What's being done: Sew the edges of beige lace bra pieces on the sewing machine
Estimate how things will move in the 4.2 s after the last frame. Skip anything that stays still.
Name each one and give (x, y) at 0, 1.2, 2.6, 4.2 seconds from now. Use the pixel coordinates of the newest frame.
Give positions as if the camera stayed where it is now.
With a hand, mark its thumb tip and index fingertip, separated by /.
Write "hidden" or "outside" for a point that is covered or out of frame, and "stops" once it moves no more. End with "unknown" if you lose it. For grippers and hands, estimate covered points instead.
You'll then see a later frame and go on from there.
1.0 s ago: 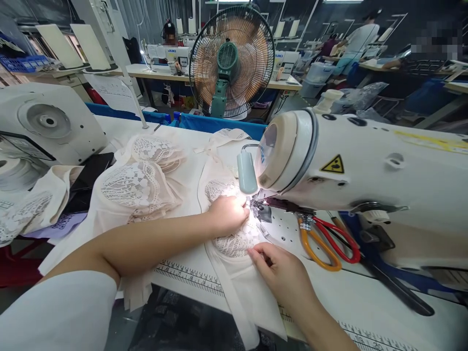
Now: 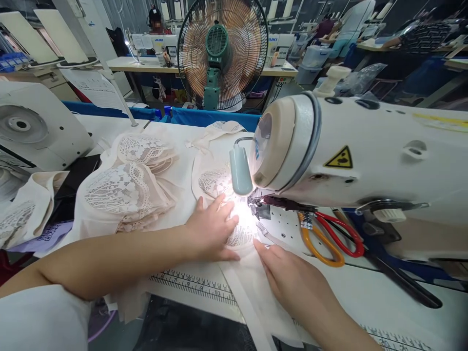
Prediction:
beige lace bra piece: (225, 205) (225, 185) (221, 158) (230, 147)
beige lace bra piece: (126, 182) (126, 182) (126, 182) (134, 194)
left hand: (239, 258)/(237, 220) (240, 210)/(242, 210) (246, 225)/(244, 226) (118, 198)/(119, 191)
right hand: (273, 263)/(254, 243) (295, 272)/(254, 241) (278, 253)/(251, 225) (256, 254)/(249, 233)

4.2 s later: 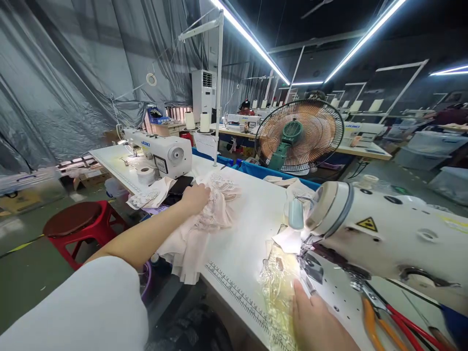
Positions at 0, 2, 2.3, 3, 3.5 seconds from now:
beige lace bra piece: (210, 203) (248, 298) (252, 288) (236, 314) (261, 310)
left hand: (209, 200)/(210, 196) outside outside (253, 255)/(255, 261) (269, 289)/(265, 299)

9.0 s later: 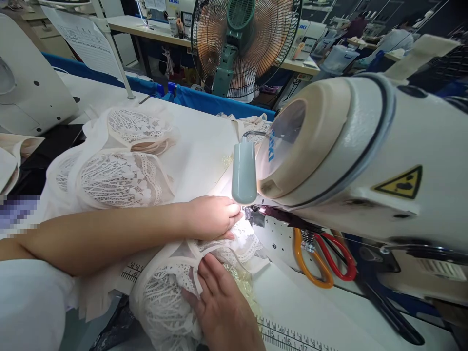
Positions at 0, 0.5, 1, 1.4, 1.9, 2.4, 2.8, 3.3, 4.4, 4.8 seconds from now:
beige lace bra piece: (203, 253) (195, 243) (192, 242) (197, 233) (199, 231) (202, 221) (204, 212) (203, 209) (214, 216) (214, 218)
right hand: (229, 311)/(208, 259) (206, 313)/(207, 266) (238, 306)/(239, 274) (239, 300)/(237, 272) (262, 262)/(244, 251) (259, 246)/(243, 231) (261, 248)/(245, 230) (266, 263)/(252, 247) (245, 246)/(237, 237) (245, 248)/(236, 234)

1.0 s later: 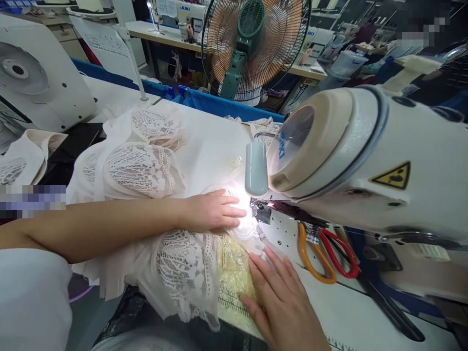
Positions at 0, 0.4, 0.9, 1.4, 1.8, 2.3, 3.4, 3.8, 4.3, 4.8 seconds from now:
beige lace bra piece: (201, 234) (206, 226) (208, 224) (211, 216) (212, 208) (213, 204) (222, 211) stops
left hand: (227, 230)/(236, 228) (224, 228)/(226, 236) (239, 237)/(240, 238) (241, 217)/(244, 221) (240, 207)/(246, 209) (234, 212)/(231, 215) (227, 219)/(231, 215) (234, 220)/(228, 224) (231, 221)/(228, 226) (231, 222)/(232, 226)
right hand: (245, 294)/(246, 265) (246, 287)/(245, 262) (268, 255)/(251, 245) (265, 240)/(250, 226) (266, 243)/(251, 225) (272, 256)/(259, 240) (251, 240)/(244, 232) (251, 242)/(243, 230) (260, 244)/(250, 241) (261, 242)/(249, 230)

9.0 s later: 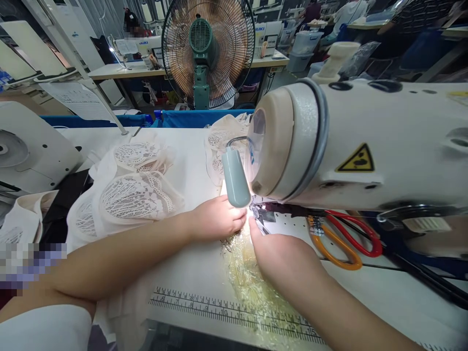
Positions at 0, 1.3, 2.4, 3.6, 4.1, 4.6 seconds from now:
beige lace bra piece: (130, 183) (103, 218) (192, 324) outside (225, 327) outside
left hand: (238, 224)/(243, 220) (90, 209)/(86, 201) unknown

